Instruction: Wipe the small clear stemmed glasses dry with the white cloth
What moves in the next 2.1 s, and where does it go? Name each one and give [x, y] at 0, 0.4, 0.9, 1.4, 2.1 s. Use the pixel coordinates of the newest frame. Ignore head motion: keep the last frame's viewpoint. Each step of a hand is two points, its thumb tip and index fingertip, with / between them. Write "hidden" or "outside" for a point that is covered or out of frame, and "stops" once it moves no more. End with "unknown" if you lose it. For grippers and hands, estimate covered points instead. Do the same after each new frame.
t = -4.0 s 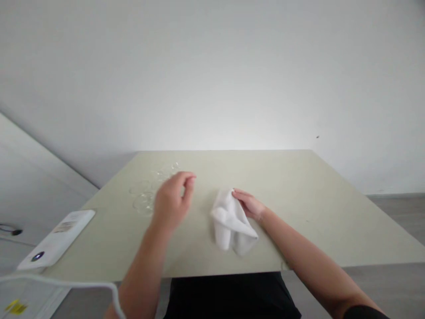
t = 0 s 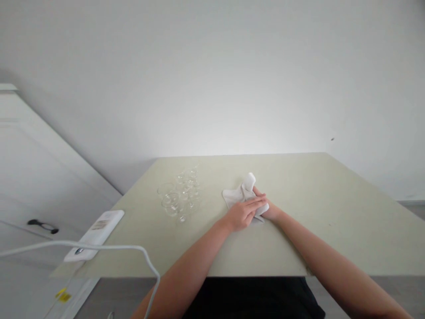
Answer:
white cloth: [246, 197] [246, 195] [247, 195] [246, 194] [256, 199]
left hand: [256, 212]/[269, 203] [256, 211]/[270, 202] [254, 209]/[268, 199] [257, 210]/[263, 201] [188, 209]/[161, 206]

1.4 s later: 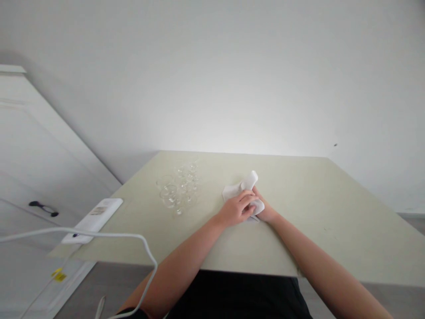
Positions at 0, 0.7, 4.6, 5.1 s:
white cloth: [244, 192] [254, 198] [247, 199] [255, 208]
small clear stemmed glass: [171, 203] [171, 203] hidden [248, 202]
left hand: [255, 209]/[261, 200] [186, 202]/[160, 197] unknown
right hand: [243, 206]/[243, 189] [257, 188]/[250, 187] [252, 194]/[247, 182] [249, 204]/[250, 196]

